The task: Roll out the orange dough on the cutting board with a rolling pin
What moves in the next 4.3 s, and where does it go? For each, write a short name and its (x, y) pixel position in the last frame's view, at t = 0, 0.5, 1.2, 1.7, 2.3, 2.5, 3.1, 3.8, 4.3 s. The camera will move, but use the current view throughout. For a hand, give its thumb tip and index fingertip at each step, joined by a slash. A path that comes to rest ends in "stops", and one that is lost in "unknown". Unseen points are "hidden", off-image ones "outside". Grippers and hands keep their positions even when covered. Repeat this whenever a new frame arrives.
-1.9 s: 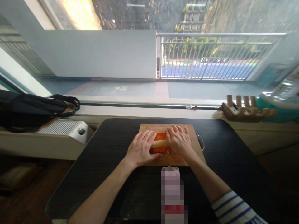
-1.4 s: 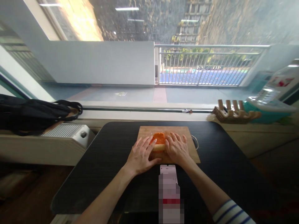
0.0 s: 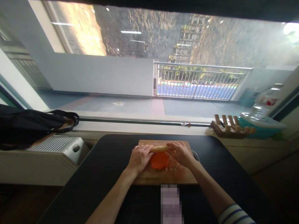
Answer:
wooden rolling pin: (159, 149) (158, 149) (161, 149) (160, 150) (160, 151) (161, 152) (162, 154) (163, 156) (161, 151)
left hand: (153, 152)/(154, 148) (160, 162)/(155, 146) (159, 165)/(156, 146) (152, 155)/(153, 146) (153, 151)/(153, 146) (153, 150)/(153, 146) (154, 153)/(155, 150) stops
right hand: (167, 149)/(166, 146) (167, 150)/(165, 147) (168, 150)/(168, 147) (170, 149)/(169, 148) (169, 148)/(167, 146) (170, 149)/(169, 144) (172, 157)/(171, 149) (174, 162)/(171, 153) (172, 148)/(169, 147)

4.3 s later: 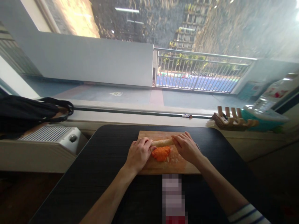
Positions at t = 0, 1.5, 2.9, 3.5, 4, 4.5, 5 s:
wooden rolling pin: (162, 142) (156, 143) (164, 152) (162, 149) (162, 144) (162, 152) (161, 149)
left hand: (155, 146)/(153, 143) (148, 149)/(148, 145) (156, 157)/(155, 153) (155, 142)/(151, 137) (156, 132)/(154, 131) (155, 149)/(153, 139) (156, 138)/(153, 133)
right hand: (174, 140)/(170, 138) (168, 142)/(163, 140) (176, 147)/(171, 145) (171, 141)/(167, 139) (171, 137)/(169, 136) (170, 149)/(168, 142) (170, 146)/(170, 139)

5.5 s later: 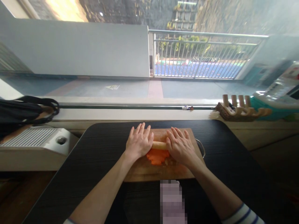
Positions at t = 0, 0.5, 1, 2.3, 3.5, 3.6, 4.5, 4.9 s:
wooden rolling pin: (159, 146) (160, 153) (159, 156) (167, 149) (167, 141) (167, 141) (165, 143) (165, 146)
left hand: (152, 134)/(150, 126) (152, 150)/(147, 138) (153, 163)/(148, 149) (166, 155)/(164, 148) (156, 137)/(154, 130) (156, 137)/(154, 130) (156, 134)/(155, 127) (157, 137)/(157, 130)
right hand: (169, 140)/(168, 133) (168, 153)/(167, 141) (169, 160)/(165, 152) (177, 153)/(174, 148) (172, 126)/(170, 124) (172, 125)/(170, 123) (175, 132)/(173, 130) (176, 140)/(174, 139)

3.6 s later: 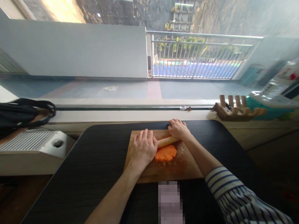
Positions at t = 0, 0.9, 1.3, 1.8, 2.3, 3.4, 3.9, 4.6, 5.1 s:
wooden rolling pin: (164, 142) (163, 144) (163, 147) (164, 151) (162, 156) (163, 158) (162, 155) (158, 152) (154, 151)
left hand: (154, 138)/(151, 131) (154, 135)/(153, 128) (155, 138)/(155, 131) (155, 143)/(154, 135) (154, 155)/(153, 143) (163, 165)/(155, 158) (166, 163)/(153, 147) (156, 153)/(147, 143) (147, 146)/(142, 139)
right hand: (170, 126)/(168, 124) (173, 133)/(171, 131) (173, 141)/(171, 139) (173, 147)/(171, 141) (172, 159)/(171, 145) (173, 153)/(165, 144) (165, 140)/(161, 134) (157, 134)/(156, 128) (152, 131)/(152, 125)

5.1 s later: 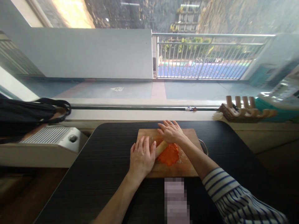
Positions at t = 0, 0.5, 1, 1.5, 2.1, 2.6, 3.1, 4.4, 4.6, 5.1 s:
wooden rolling pin: (160, 148) (158, 147) (165, 149) (169, 151) (174, 156) (174, 160) (169, 161) (168, 155) (168, 154) (165, 149)
left hand: (154, 143)/(148, 137) (150, 140)/(147, 136) (162, 150)/(158, 139) (167, 157)/(164, 144) (172, 164)/(171, 150) (166, 163)/(168, 153) (167, 168)/(162, 149) (162, 147)/(156, 136) (163, 142)/(156, 132) (162, 130)/(155, 125)
right hand: (158, 129)/(158, 124) (158, 127)/(158, 125) (167, 133)/(165, 128) (175, 139)/(173, 132) (182, 151)/(182, 140) (186, 163)/(183, 153) (178, 160)/(177, 146) (176, 147)/(176, 138) (177, 145)/(176, 137) (177, 140)/(176, 134)

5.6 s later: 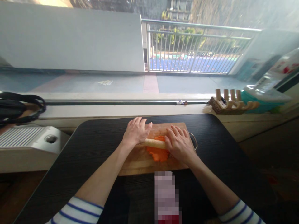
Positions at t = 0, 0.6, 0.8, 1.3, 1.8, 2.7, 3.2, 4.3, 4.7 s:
wooden rolling pin: (156, 144) (157, 154) (158, 159) (159, 159) (163, 149) (160, 140) (159, 136) (158, 148) (156, 151)
left hand: (151, 123)/(146, 121) (148, 150)/(143, 140) (151, 159)/(144, 144) (155, 165)/(148, 156) (164, 156)/(154, 138) (156, 131)/(150, 123) (157, 119)/(151, 114) (152, 142)/(147, 132) (149, 156)/(146, 146)
right hand: (167, 137)/(167, 129) (165, 149)/(165, 136) (167, 155)/(166, 141) (171, 158)/(169, 150) (173, 148)/(172, 139) (171, 131)/(169, 127) (171, 130)/(170, 128) (166, 156)/(164, 142) (173, 157)/(164, 148)

